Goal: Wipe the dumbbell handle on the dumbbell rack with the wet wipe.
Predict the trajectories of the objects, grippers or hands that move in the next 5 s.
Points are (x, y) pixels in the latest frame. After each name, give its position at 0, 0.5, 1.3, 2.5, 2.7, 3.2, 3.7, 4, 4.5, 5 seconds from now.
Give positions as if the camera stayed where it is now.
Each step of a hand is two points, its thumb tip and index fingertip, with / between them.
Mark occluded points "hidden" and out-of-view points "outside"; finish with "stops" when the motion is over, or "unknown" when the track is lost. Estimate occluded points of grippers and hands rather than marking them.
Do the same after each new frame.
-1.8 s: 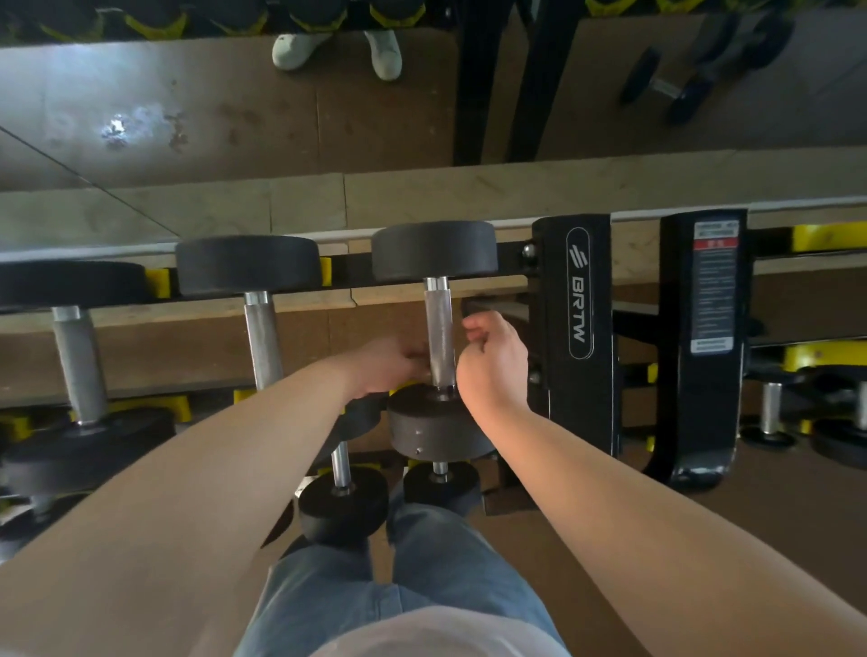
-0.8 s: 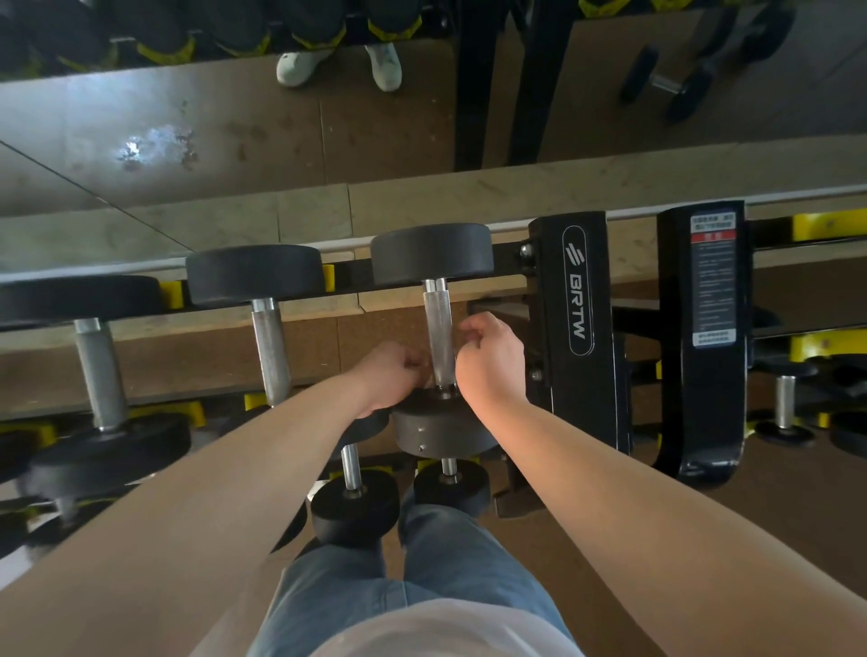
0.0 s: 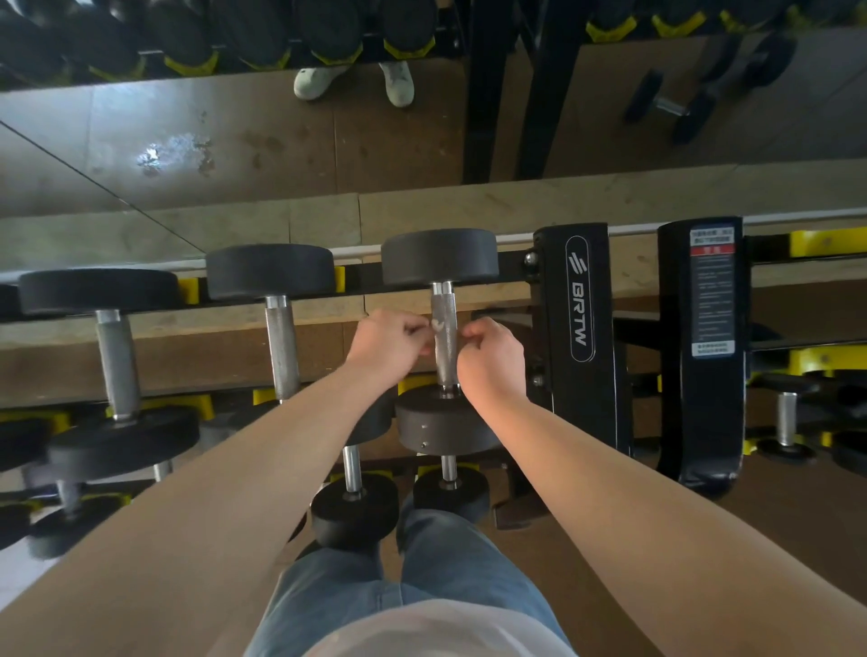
small white wet wipe: (435, 325) (430, 316) (429, 292) (442, 315) (442, 320) (441, 334) (435, 360) (453, 321) (459, 300) (455, 293)
left hand: (431, 325)/(437, 331) (425, 313)/(422, 311) (426, 284)/(425, 286) (444, 315)/(442, 307) (435, 379)/(438, 378) (440, 333)/(441, 338) (416, 352)/(415, 354) (414, 352)/(419, 365) (420, 348)/(424, 360) (411, 366)/(427, 343)
right hand: (475, 342)/(462, 330) (471, 331)/(460, 326) (468, 335)/(460, 329) (467, 332)/(459, 333) (473, 333)/(459, 326) (445, 343)/(440, 322) (445, 357)/(443, 354) (463, 312)/(460, 308) (462, 299)/(459, 294) (464, 294)/(456, 294)

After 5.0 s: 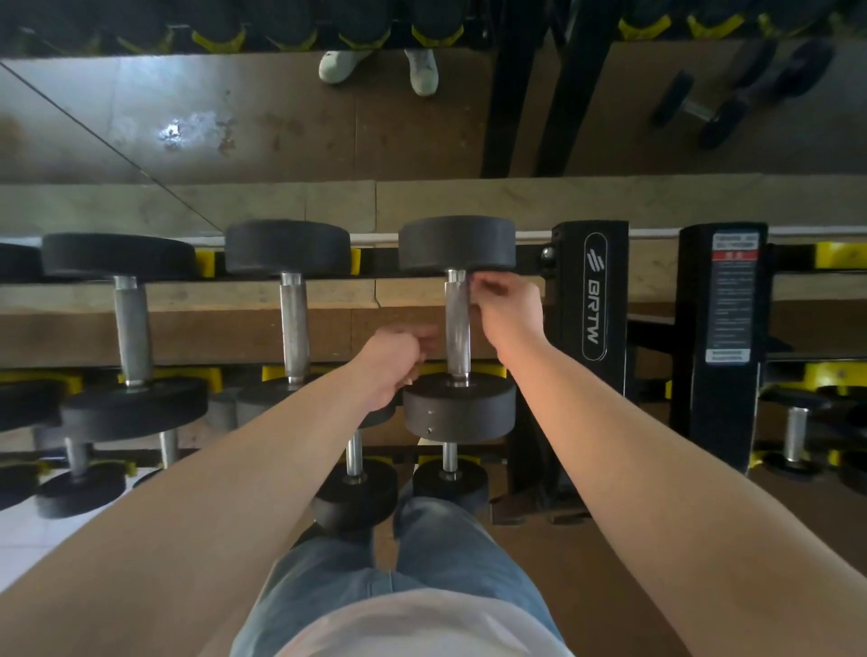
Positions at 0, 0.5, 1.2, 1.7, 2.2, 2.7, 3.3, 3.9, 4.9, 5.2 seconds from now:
small white wet wipe: (470, 282) (470, 284) hidden hidden (450, 348) (473, 330) (475, 369) (477, 320) (441, 355) (440, 344)
left hand: (421, 352)/(438, 330) (406, 349)/(426, 334) (401, 341)/(423, 333) (401, 348)/(415, 342) (402, 348)/(420, 340) (408, 350)/(428, 342) (408, 347)/(426, 334) (418, 339)/(434, 333) (439, 350)/(444, 343) (436, 338)/(444, 331)
right hand: (479, 284)/(471, 283) (476, 298)/(469, 279) (447, 359)/(438, 354) (437, 359)/(434, 341) (457, 347)/(456, 345) (474, 331)/(462, 334) (474, 362)/(460, 360) (483, 323)/(469, 318) (510, 355)/(485, 336) (501, 346)/(480, 331)

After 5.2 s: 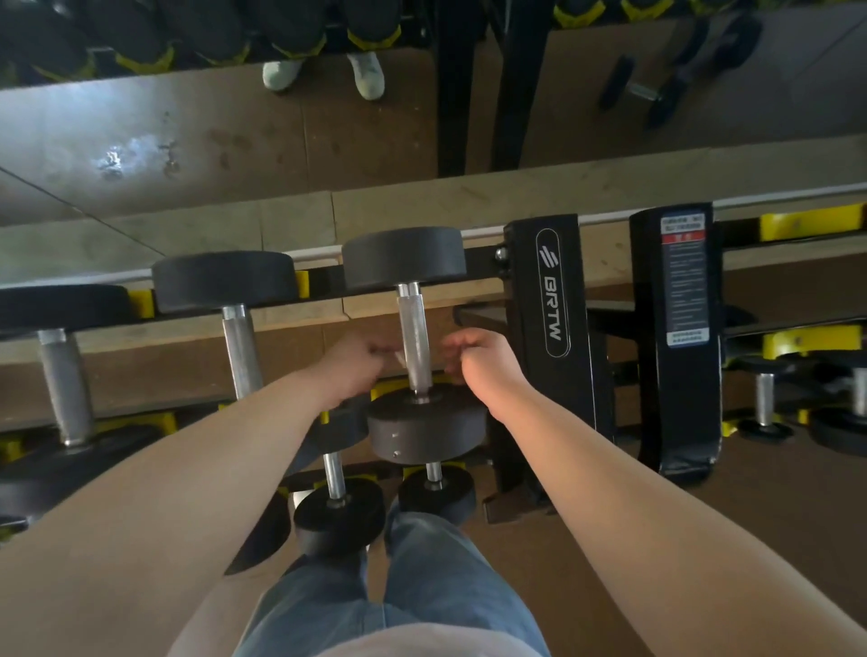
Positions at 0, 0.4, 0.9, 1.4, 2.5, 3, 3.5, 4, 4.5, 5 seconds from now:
small white wet wipe: (401, 359) (398, 334) (399, 338) (400, 343) (389, 410) (257, 622) outside (408, 550) (434, 444) (431, 463)
left hand: (396, 354)/(405, 344) (393, 341)/(403, 327) (407, 371)/(417, 362) (396, 334)/(402, 330) (382, 428)/(400, 409) (259, 639)/(261, 579) outside/(304, 656) (400, 553)/(398, 535) (422, 451)/(425, 448) (425, 438)/(422, 440)
right hand: (464, 355)/(440, 342) (466, 369)/(434, 353) (466, 372)/(435, 357) (465, 372)/(435, 357) (401, 411)/(389, 389) (277, 609)/(276, 606) outside (396, 558)/(402, 532) (433, 442)/(434, 436) (431, 463)/(431, 459)

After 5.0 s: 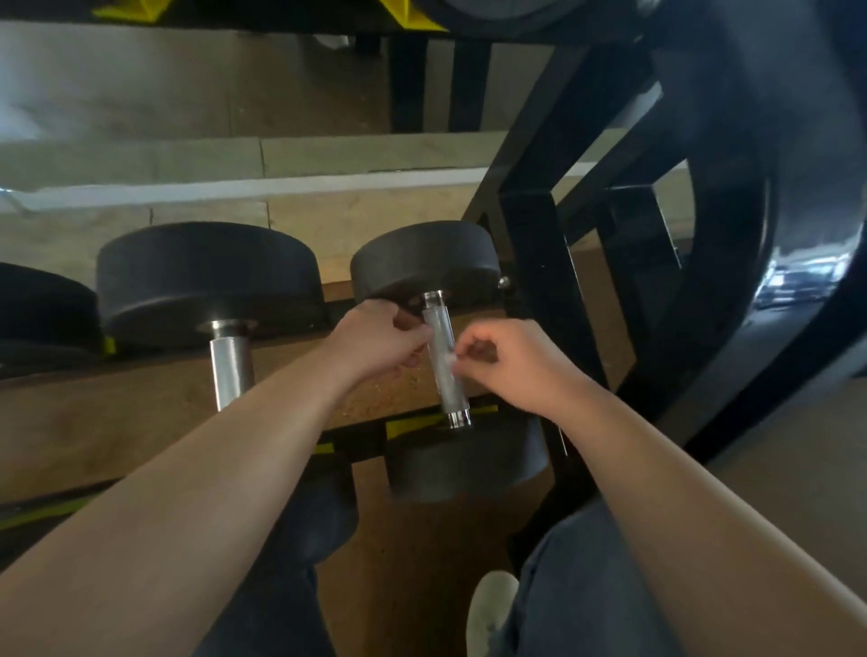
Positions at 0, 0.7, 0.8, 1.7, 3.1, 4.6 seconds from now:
small white wet wipe: (451, 363) (451, 321) (453, 328) (467, 364) (453, 331) (456, 384)
left hand: (434, 322)/(428, 326) (434, 327)/(435, 330) (436, 328)/(435, 335) (432, 325)/(426, 324) (423, 329)/(430, 327) (430, 338)/(433, 349)
right hand: (452, 360)/(451, 355) (454, 320)/(449, 308) (454, 330)/(450, 321) (459, 369)/(452, 361) (454, 339)/(434, 328) (449, 377)/(451, 366)

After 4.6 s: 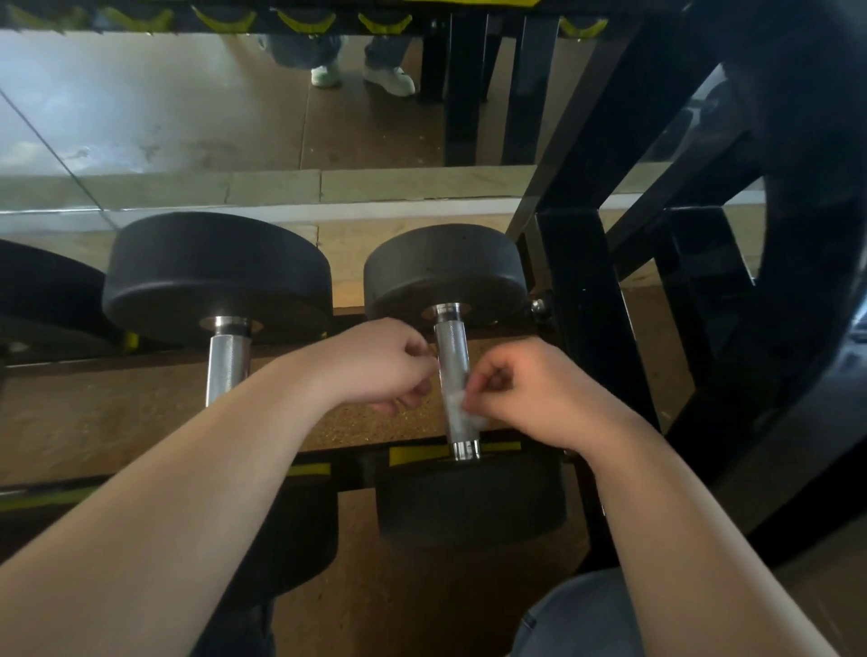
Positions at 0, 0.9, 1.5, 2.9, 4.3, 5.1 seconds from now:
small white wet wipe: (463, 409) (442, 419) (452, 337) (434, 360) hidden hidden
left hand: (439, 356)/(444, 369) (424, 367)/(437, 365) (465, 344)/(461, 317) (438, 374)/(446, 368) (447, 392)/(461, 377) (438, 420)/(462, 415)
right hand: (455, 401)/(460, 389) (443, 417)/(440, 414) (459, 339)/(452, 335) (469, 333)/(459, 342) (487, 392)/(468, 390) (486, 393)/(463, 385)

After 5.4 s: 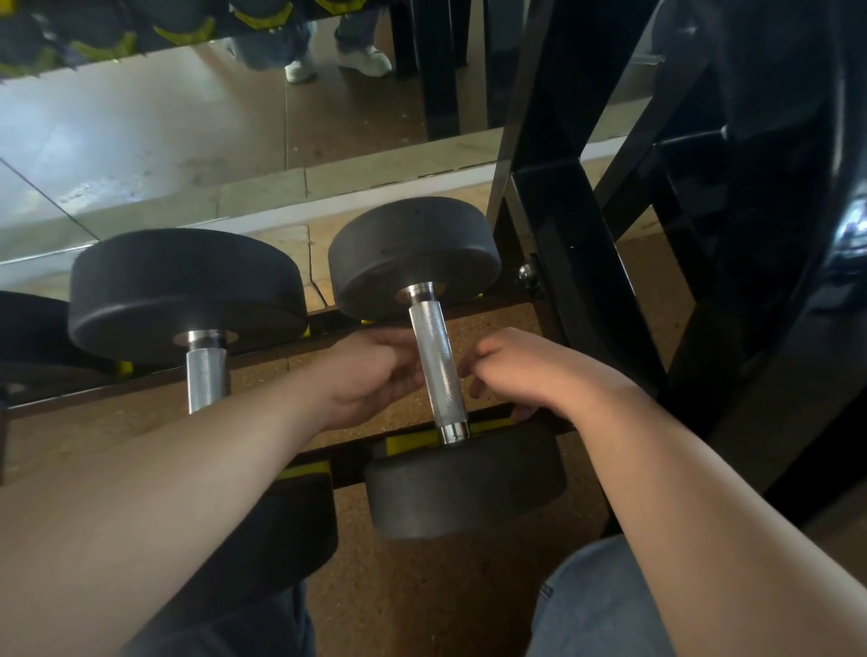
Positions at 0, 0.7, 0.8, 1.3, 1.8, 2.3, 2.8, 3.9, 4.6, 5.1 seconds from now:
small white wet wipe: hidden hidden hidden (420, 379) (427, 364) (455, 341) (439, 320) (450, 334) (472, 404) (455, 344)
left hand: (423, 353)/(444, 339) (420, 416)/(444, 416) (422, 429)/(448, 431) (418, 377)/(437, 368) (432, 357)/(427, 361) (464, 376)/(467, 374) (424, 304)/(432, 296) (401, 308)/(419, 314) (384, 333)/(406, 351) (416, 337)/(453, 345)
right hand: (474, 371)/(455, 364) (475, 371)/(450, 363) (475, 370)/(450, 365) (473, 373)/(449, 363) (464, 377)/(446, 374) (457, 328)/(441, 341) (436, 328)/(432, 303) (448, 313)/(434, 304) (459, 376)/(445, 377) (446, 321)/(441, 313)

